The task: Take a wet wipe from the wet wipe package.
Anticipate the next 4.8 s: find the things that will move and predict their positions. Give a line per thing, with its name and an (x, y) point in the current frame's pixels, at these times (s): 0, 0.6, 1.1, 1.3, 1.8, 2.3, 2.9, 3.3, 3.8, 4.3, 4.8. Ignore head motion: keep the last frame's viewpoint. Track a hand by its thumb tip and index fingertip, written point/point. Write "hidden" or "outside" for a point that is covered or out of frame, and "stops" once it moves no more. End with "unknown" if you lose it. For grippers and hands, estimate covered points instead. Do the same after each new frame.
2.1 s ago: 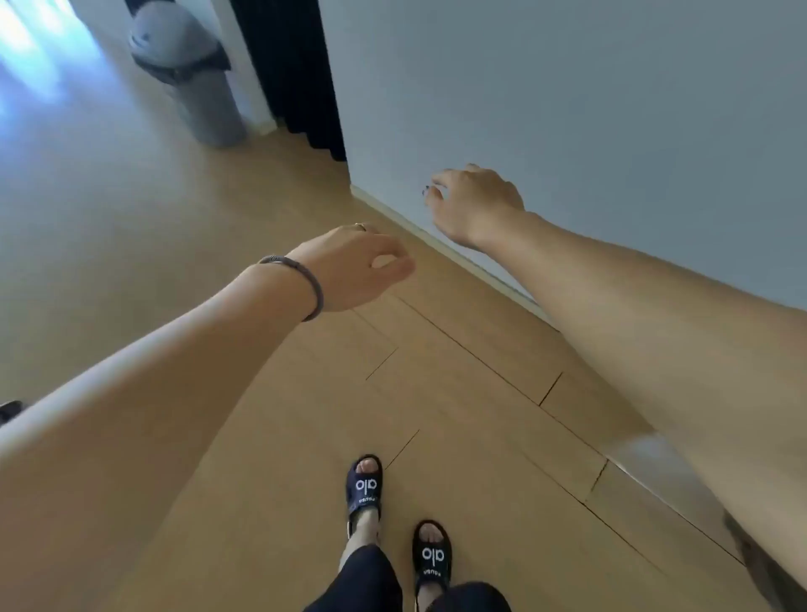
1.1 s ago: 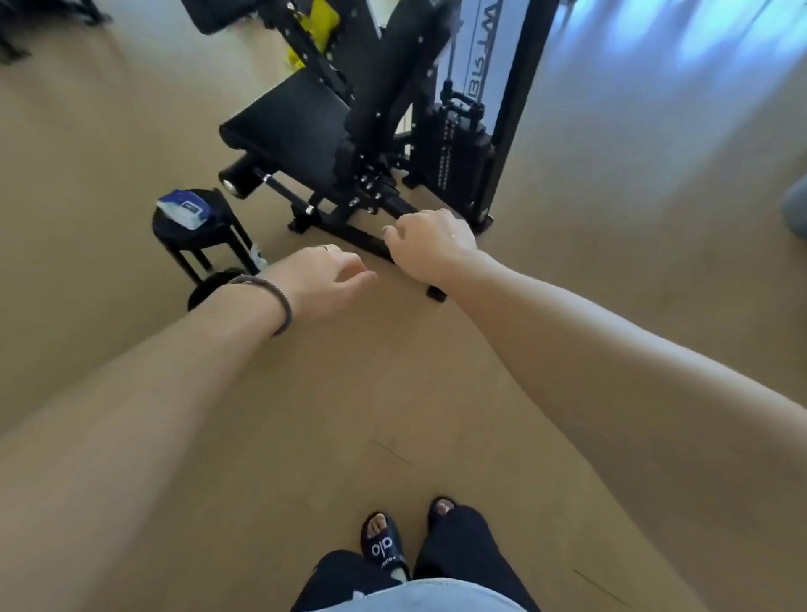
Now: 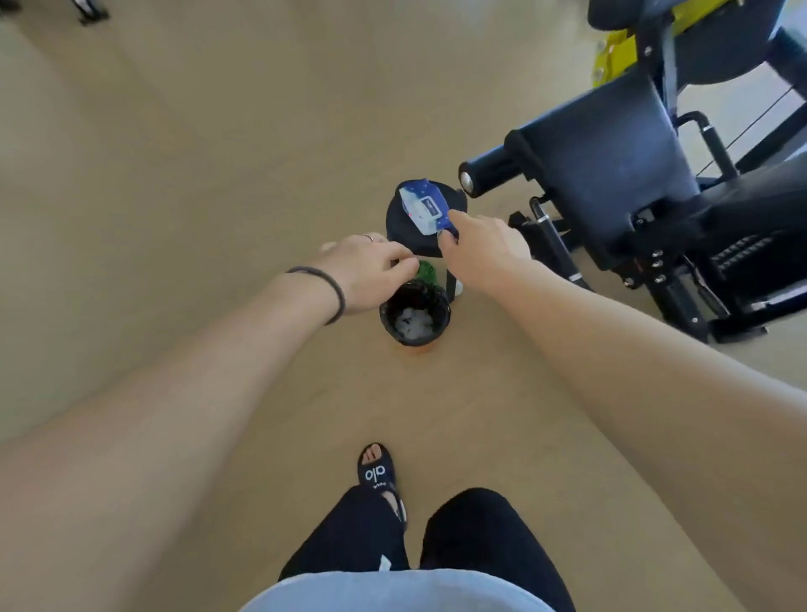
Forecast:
left hand: (413, 255)/(414, 255) (409, 151)/(410, 155) (405, 149)/(407, 156) (403, 164)/(406, 168) (416, 210)/(426, 203) (425, 196)/(423, 193) (431, 210)/(432, 198) (435, 201)/(439, 197) (436, 202)/(438, 198) (420, 199)/(429, 202) (429, 203)/(429, 206)
right hand: (448, 229)/(457, 237) (431, 149)/(439, 163) (429, 165)/(434, 176) (426, 183)/(431, 193) (432, 208)/(440, 211) (431, 207)/(438, 210) stops

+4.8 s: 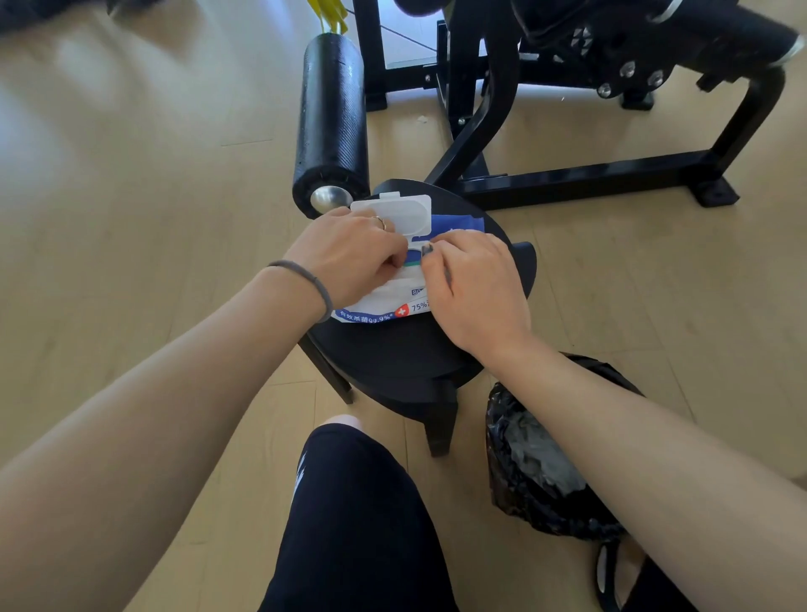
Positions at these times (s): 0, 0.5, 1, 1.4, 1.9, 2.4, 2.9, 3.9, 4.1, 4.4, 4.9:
left hand: (401, 250)/(397, 258) (403, 252)/(390, 252) (383, 248)/(378, 254) (402, 238)/(394, 246) (395, 240)/(384, 246) (404, 227)/(396, 238) (411, 245)/(410, 250) (385, 216)/(381, 230) (367, 218)/(371, 228) (398, 238)/(391, 234) (375, 216)/(370, 228)
right hand: (436, 245)/(430, 257) (435, 246)/(429, 257) (439, 243)/(431, 260) (438, 246)/(432, 261) (438, 244)/(433, 265) (438, 242)/(433, 263) (440, 243)/(434, 261) (435, 245)/(431, 264) (432, 246)/(430, 262) (435, 246)/(431, 264) (421, 257)/(416, 253)

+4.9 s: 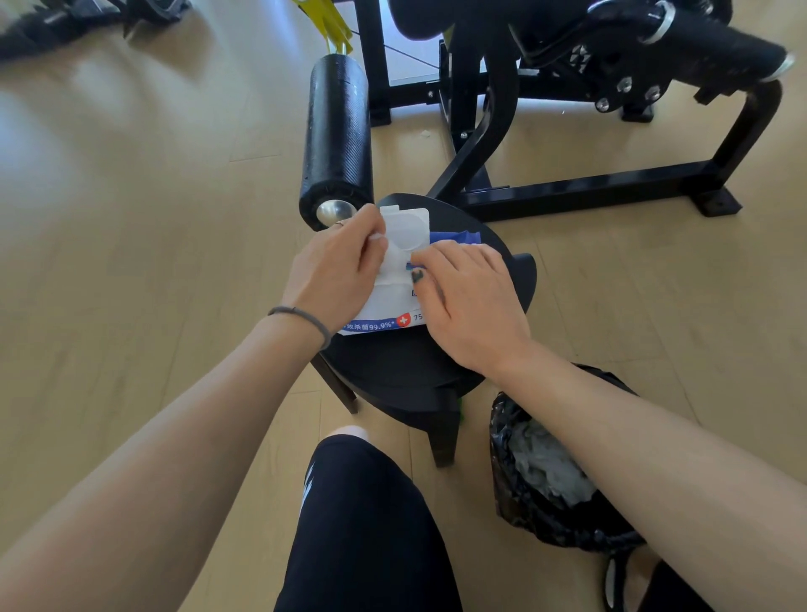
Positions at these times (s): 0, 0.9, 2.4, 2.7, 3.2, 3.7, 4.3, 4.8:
white wet wipe: (393, 256) (393, 260) (371, 246) (382, 252) (388, 249) (322, 285) (342, 329) (348, 338)
left hand: (379, 229)/(374, 240) (394, 257)/(385, 250) (327, 227)/(330, 241) (378, 212)/(354, 225) (363, 210)/(356, 221) (339, 214)/(329, 222) (369, 257)/(364, 259) (394, 287)/(399, 283)
right hand: (423, 268)/(418, 264) (415, 278)/(412, 278) (405, 286)/(410, 282) (409, 283)/(417, 282) (401, 294)/(407, 286) (396, 299)/(403, 274) (402, 298)/(404, 279) (418, 286)/(411, 276)

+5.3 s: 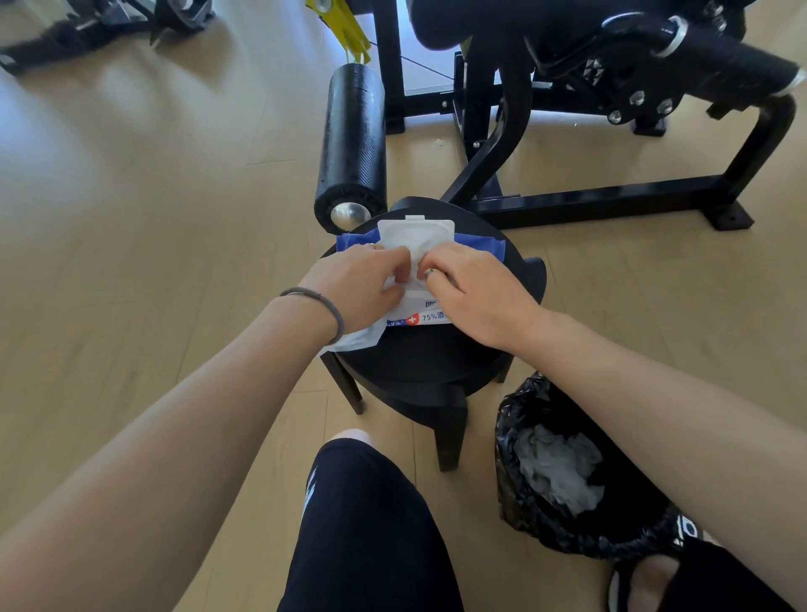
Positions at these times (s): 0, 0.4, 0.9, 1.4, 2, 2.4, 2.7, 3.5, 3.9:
blue and white wet wipe package: (415, 288) (413, 290) (409, 275) (428, 303) (434, 291) (438, 295) (441, 293) (433, 283) (431, 272)
white wet wipe: (361, 334) (360, 331) (359, 321) (375, 328) (378, 318) (384, 317) (389, 317) (386, 317) (375, 325)
left hand: (400, 275)/(403, 270) (388, 259)/(391, 266) (384, 246)/(389, 251) (399, 260)/(405, 263) (394, 253)/(401, 250) (398, 254)/(405, 249) (405, 254)/(409, 252) (401, 247)/(403, 248) (407, 254)/(408, 214)
right hand: (434, 268)/(421, 276) (418, 268)/(406, 273) (409, 262)/(395, 247) (411, 261)/(410, 261) (415, 234)/(415, 261) (408, 230)/(420, 267) (403, 224)/(405, 269) (412, 240)/(409, 279) (451, 203)/(430, 241)

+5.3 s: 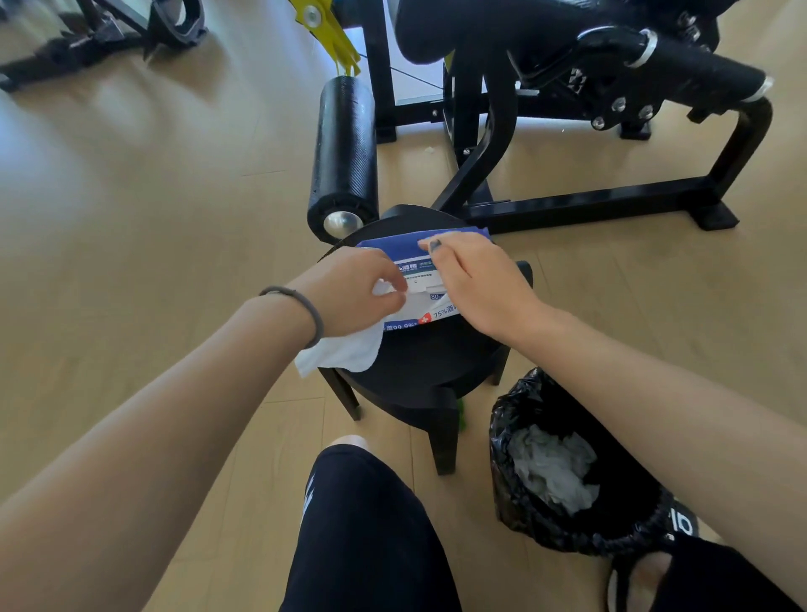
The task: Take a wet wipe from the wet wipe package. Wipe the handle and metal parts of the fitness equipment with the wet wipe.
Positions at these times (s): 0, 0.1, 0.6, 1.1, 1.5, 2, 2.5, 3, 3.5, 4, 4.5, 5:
white wet wipe: (345, 350) (345, 356) (357, 346) (425, 235) outside hidden hidden hidden hidden hidden hidden hidden
left hand: (403, 285)/(408, 284) (405, 291)/(410, 285) (408, 280)/(408, 289) (429, 196)/(417, 189) outside unknown
right hand: (436, 243)/(424, 256) (433, 266)/(428, 284) (428, 281)/(423, 286) (442, 172)/(418, 209) outside unknown

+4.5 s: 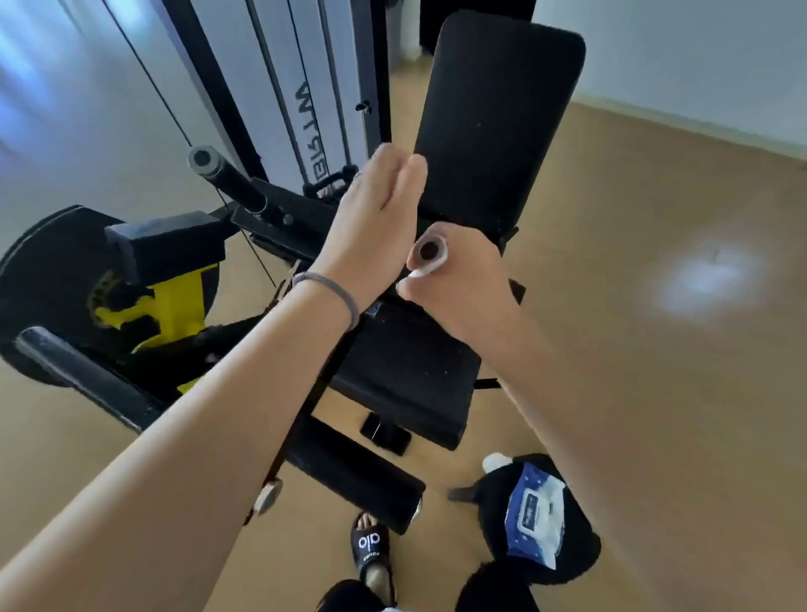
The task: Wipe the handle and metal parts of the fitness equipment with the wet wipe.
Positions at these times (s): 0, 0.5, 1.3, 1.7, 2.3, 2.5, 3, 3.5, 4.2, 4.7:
white wet wipe: (426, 268) (452, 286) (397, 258) (454, 273) (459, 299) (466, 315) (479, 312) (477, 320) (455, 317) (454, 256)
left hand: (414, 164)/(419, 188) (431, 171)/(454, 209) (399, 293)/(388, 244) (392, 305)/(381, 262) (401, 206)/(424, 211) (469, 194)/(473, 240) (452, 197)/(465, 249) (459, 196)/(463, 233) (426, 300)/(431, 299) (443, 290)/(450, 269)
right hand: (408, 284)/(425, 271) (416, 258)/(433, 267) (377, 240)/(399, 248) (397, 253)/(431, 273) (433, 301)/(450, 287) (461, 331)/(488, 277) (462, 349)/(499, 280) (461, 372)/(502, 291) (491, 330)/(494, 248) (455, 313)/(452, 274)

